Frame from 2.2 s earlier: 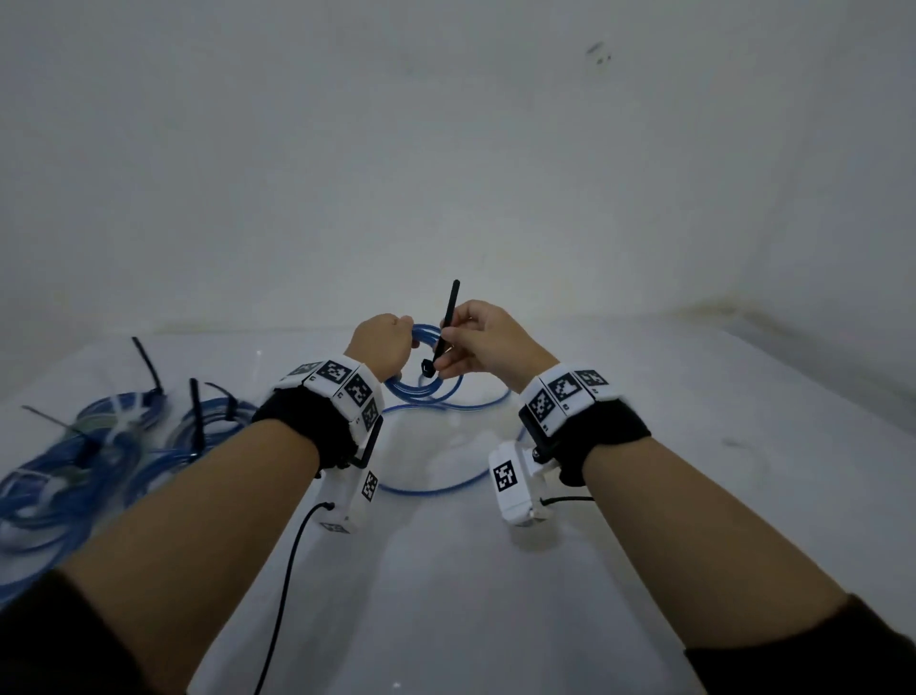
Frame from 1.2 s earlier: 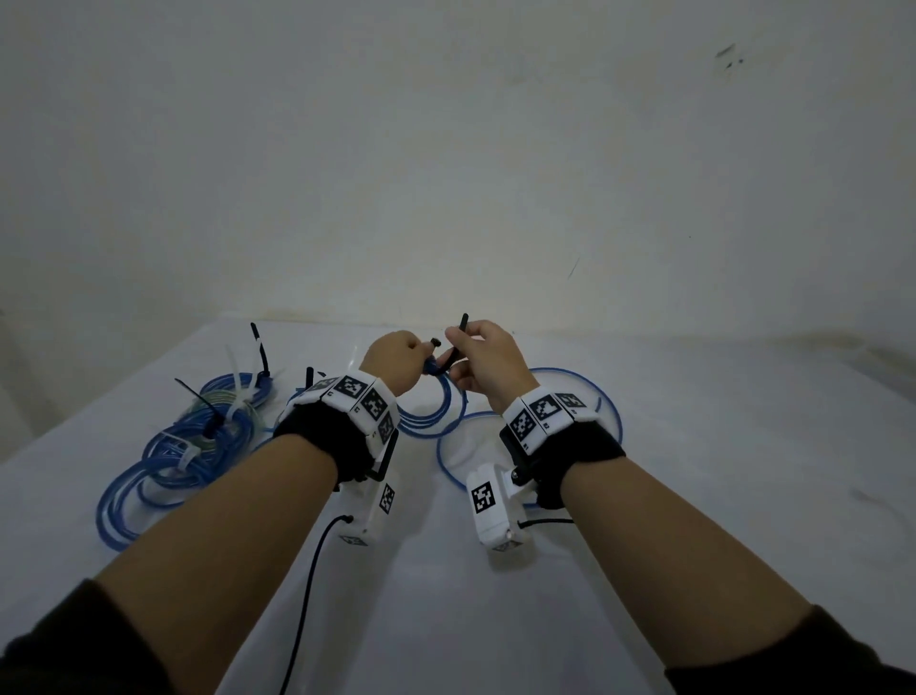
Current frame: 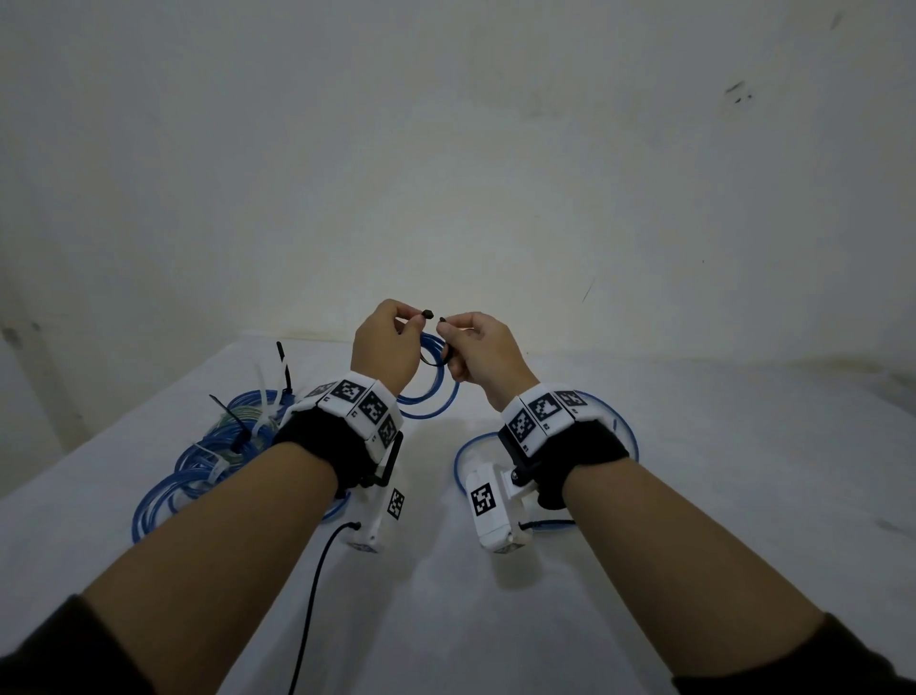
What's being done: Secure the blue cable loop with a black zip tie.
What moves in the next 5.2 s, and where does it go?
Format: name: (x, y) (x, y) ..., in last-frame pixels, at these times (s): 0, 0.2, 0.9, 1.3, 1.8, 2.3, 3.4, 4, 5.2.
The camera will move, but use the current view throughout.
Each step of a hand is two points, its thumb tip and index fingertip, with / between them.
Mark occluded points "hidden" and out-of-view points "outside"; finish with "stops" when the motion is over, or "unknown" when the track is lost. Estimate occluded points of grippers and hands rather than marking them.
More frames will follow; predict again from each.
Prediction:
black zip tie: (434, 317) (430, 317) (429, 322) (431, 325) (429, 325) (419, 327) (407, 328) (421, 356) (405, 326)
coiled blue cable: (428, 375) (426, 374) (424, 381) (423, 384) (420, 384) (409, 388) (398, 392) (398, 390) (390, 391)
left hand: (414, 312)/(417, 314) (412, 310)/(415, 312) (413, 317)/(418, 306) (416, 321)/(421, 309) (415, 322)/(422, 322) (404, 325)/(409, 324) (399, 329)/(399, 326) (403, 330)/(404, 324) (391, 325)/(396, 325)
right hand: (442, 325)/(442, 330) (441, 328)/(442, 328) (436, 331)/(442, 332) (437, 332)/(441, 332) (440, 330)/(439, 332) (426, 330)/(426, 334) (414, 329)/(413, 330) (415, 322)/(409, 326) (407, 299)/(397, 319)

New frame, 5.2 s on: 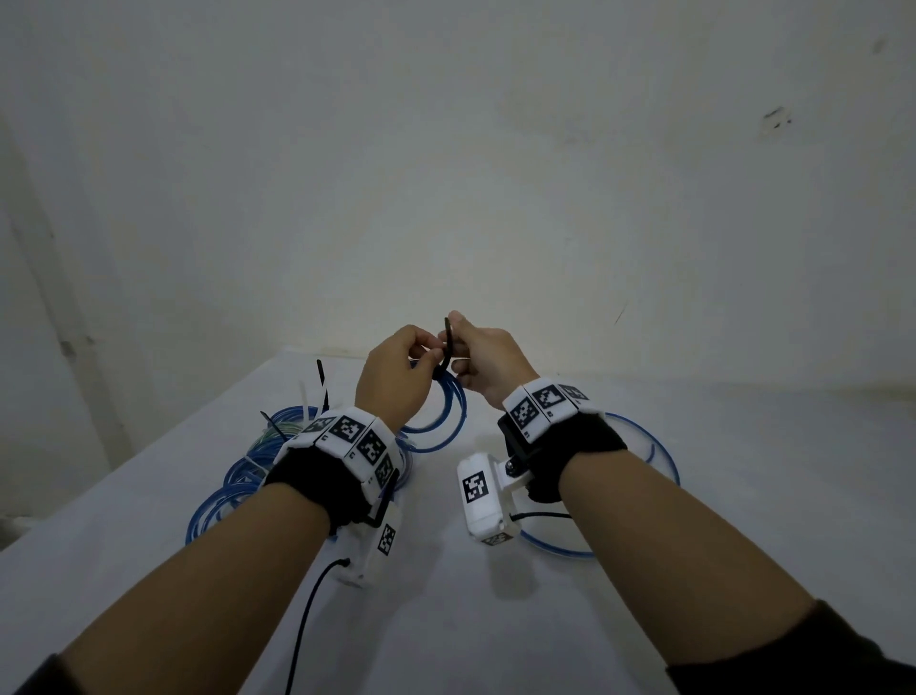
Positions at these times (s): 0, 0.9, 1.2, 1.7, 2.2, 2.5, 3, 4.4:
black zip tie: (448, 347) (447, 329) (450, 330) (441, 340) (447, 339) (444, 333) (442, 320) (396, 303)
coiled blue cable: (432, 411) (436, 411) (439, 410) (429, 418) (429, 420) (427, 415) (421, 408) (429, 367)
left hand: (434, 346)/(439, 346) (431, 343)/(437, 351) (434, 345)/(438, 356) (427, 349)/(423, 359) (429, 356)/(429, 363) (435, 353)/(432, 361) (431, 342)/(426, 352) (390, 308)/(395, 307)
right hand: (450, 321)/(439, 341) (442, 337)/(439, 347) (439, 341)/(440, 347) (429, 351)/(423, 362) (429, 357)/(430, 368) (435, 347)/(434, 357) (433, 330)/(433, 332) (476, 353)/(467, 371)

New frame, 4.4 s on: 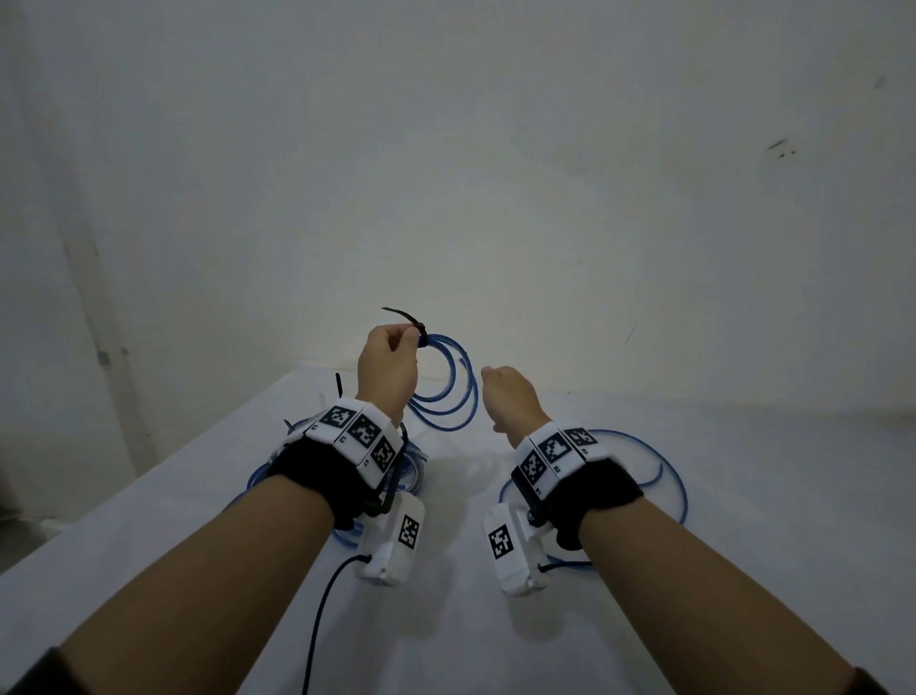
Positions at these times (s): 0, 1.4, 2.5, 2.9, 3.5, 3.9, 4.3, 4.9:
black zip tie: (412, 321) (462, 345) (462, 345) (485, 338) (473, 343) (455, 352) (441, 352) (430, 344)
coiled blue cable: (442, 381) (476, 403) (465, 407) (471, 409) (464, 412) (437, 419) (421, 423) (407, 411)
left hand: (406, 325)/(411, 325) (457, 356)/(453, 356) (456, 362)/(456, 362) (472, 375)/(473, 373) (462, 371)/(467, 359) (440, 379)/(449, 370) (425, 381)/(439, 372) (418, 376)/(431, 368)
right hand: (487, 369)/(478, 386) (482, 361)/(467, 354) (474, 350)/(469, 354) (478, 344)/(476, 357) (464, 349)/(464, 360) (444, 365)/(447, 368) (428, 367)/(431, 372) (419, 356)/(427, 359)

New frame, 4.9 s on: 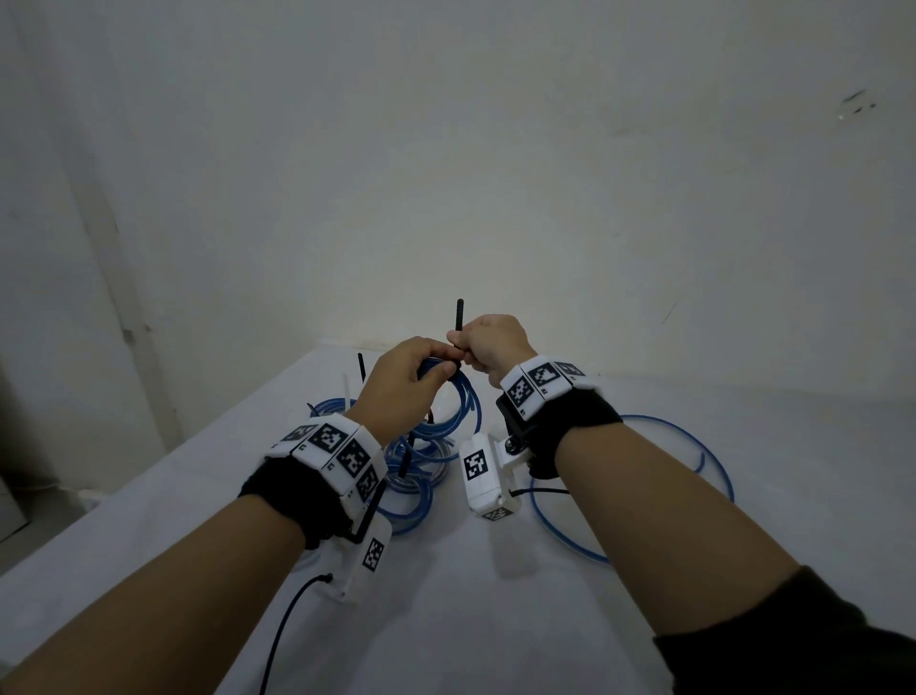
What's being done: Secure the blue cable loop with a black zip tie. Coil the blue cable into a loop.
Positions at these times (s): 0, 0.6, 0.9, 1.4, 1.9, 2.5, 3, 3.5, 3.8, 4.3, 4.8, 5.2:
black zip tie: (459, 324) (445, 336) (437, 339) (421, 405) (387, 486) hidden hidden hidden hidden hidden hidden hidden
coiled blue cable: (445, 403) (453, 397) (480, 438) (424, 547) (355, 588) (413, 584) stops
translucent blue cable: (667, 471) (667, 471) (667, 471) (667, 471) (667, 471) (654, 465) (575, 423) (584, 351) (575, 346) (567, 357) (569, 353) (589, 345)
left hand: (447, 359)/(461, 350) (440, 335)/(445, 338) (447, 359)/(469, 365) (412, 419)/(421, 405) (364, 477)/(369, 471) (478, 412)/(486, 423) (548, 447)/(544, 417) (493, 360)/(500, 370) (487, 318)/(489, 329) (480, 338)/(474, 350) (485, 312)/(479, 325) (482, 304)/(479, 314)
right hand: (446, 337)/(456, 340) (455, 311)/(450, 341) (452, 346)/(469, 350) (447, 437)/(449, 430) (394, 501)/(395, 495) (532, 526)/(558, 510) (581, 437)/(580, 430) (616, 352)/(617, 357) (585, 369)/(591, 377) (573, 385)/(584, 394) (573, 383)/(582, 388) (609, 365)/(620, 352)

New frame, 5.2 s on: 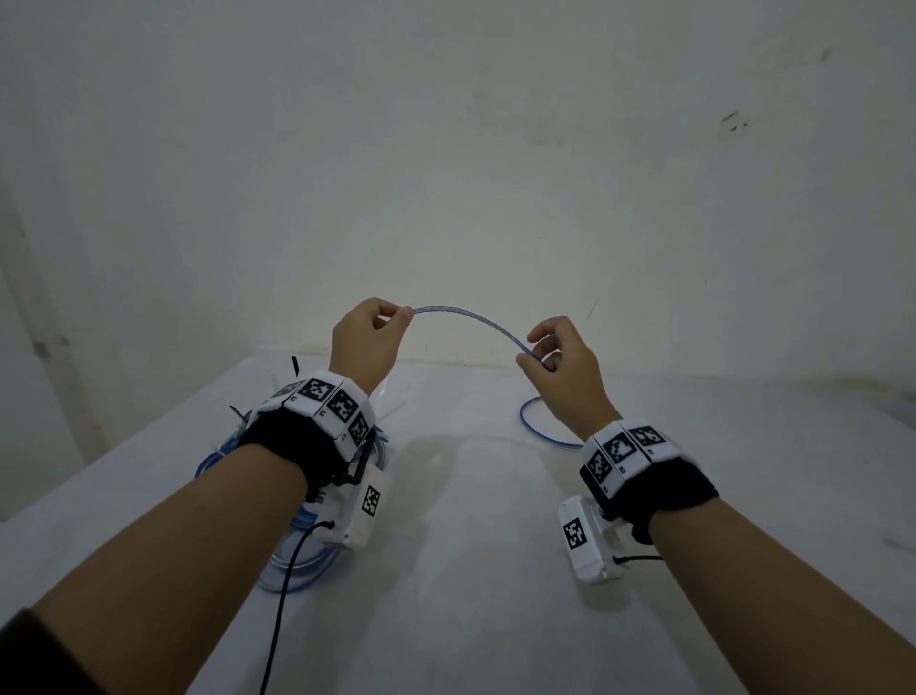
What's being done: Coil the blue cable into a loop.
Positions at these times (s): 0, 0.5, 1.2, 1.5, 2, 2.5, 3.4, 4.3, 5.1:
translucent blue cable: (512, 340) (551, 358) (575, 372) (587, 333) (507, 325) (471, 373) (490, 319) (523, 378) (526, 374)
left hand: (403, 302)/(402, 312) (411, 302)/(410, 310) (411, 309)/(412, 313) (422, 302)/(421, 309) (405, 295)/(413, 299) (451, 339)/(460, 342) (429, 299)/(441, 301) (512, 351)/(512, 365) (516, 352)/(514, 382)
right hand: (522, 355)/(531, 343) (558, 373)/(571, 358) (606, 391)/(614, 385) (655, 337)/(661, 343) (536, 342)/(529, 363) (479, 374)/(480, 368) (554, 384)/(555, 378) (529, 383)/(524, 371) (547, 361)/(546, 350)

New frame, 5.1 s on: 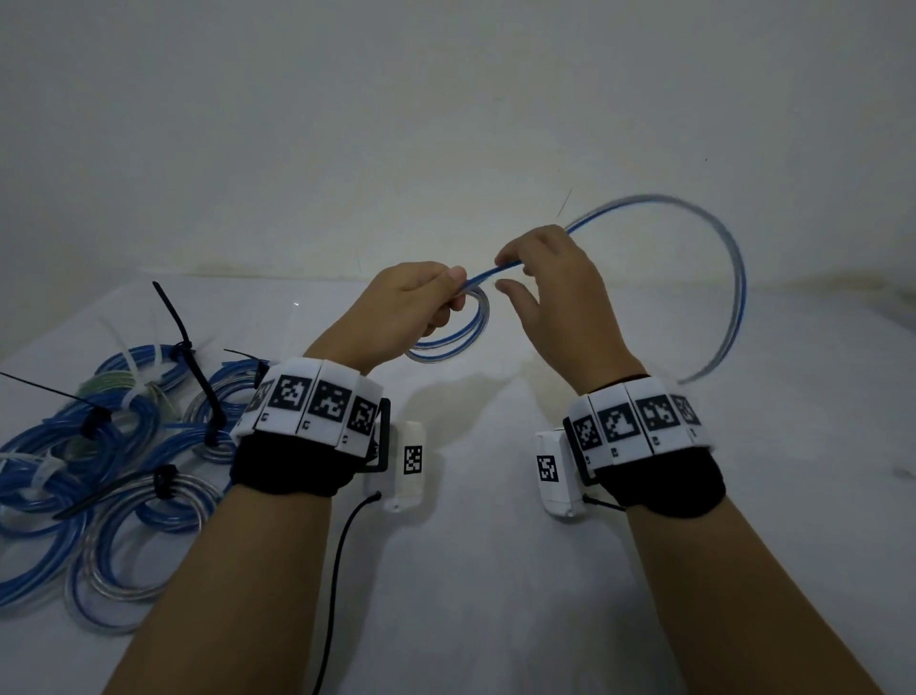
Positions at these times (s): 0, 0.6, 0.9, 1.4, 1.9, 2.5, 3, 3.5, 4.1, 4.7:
translucent blue cable: (472, 294) (464, 287) (456, 277) (450, 275) (443, 280) (442, 271) (398, 273) (336, 248) (312, 254) (390, 370)
left hand: (457, 263)/(455, 308) (411, 243)/(441, 255) (403, 232)/(426, 240) (391, 223)/(427, 242) (407, 227)/(428, 248) (420, 232)/(424, 239) (341, 217)/(361, 247) (270, 174)/(309, 195) (235, 172)/(263, 210) (358, 315)/(371, 347)
right hand: (502, 274)/(501, 259) (533, 277)/(525, 282) (548, 280)/(534, 273) (518, 264)/(530, 248) (530, 270)/(532, 276) (558, 273)/(555, 277) (500, 280)/(480, 285) (386, 296)/(374, 311) (439, 259)/(434, 240) (447, 310)/(432, 311)

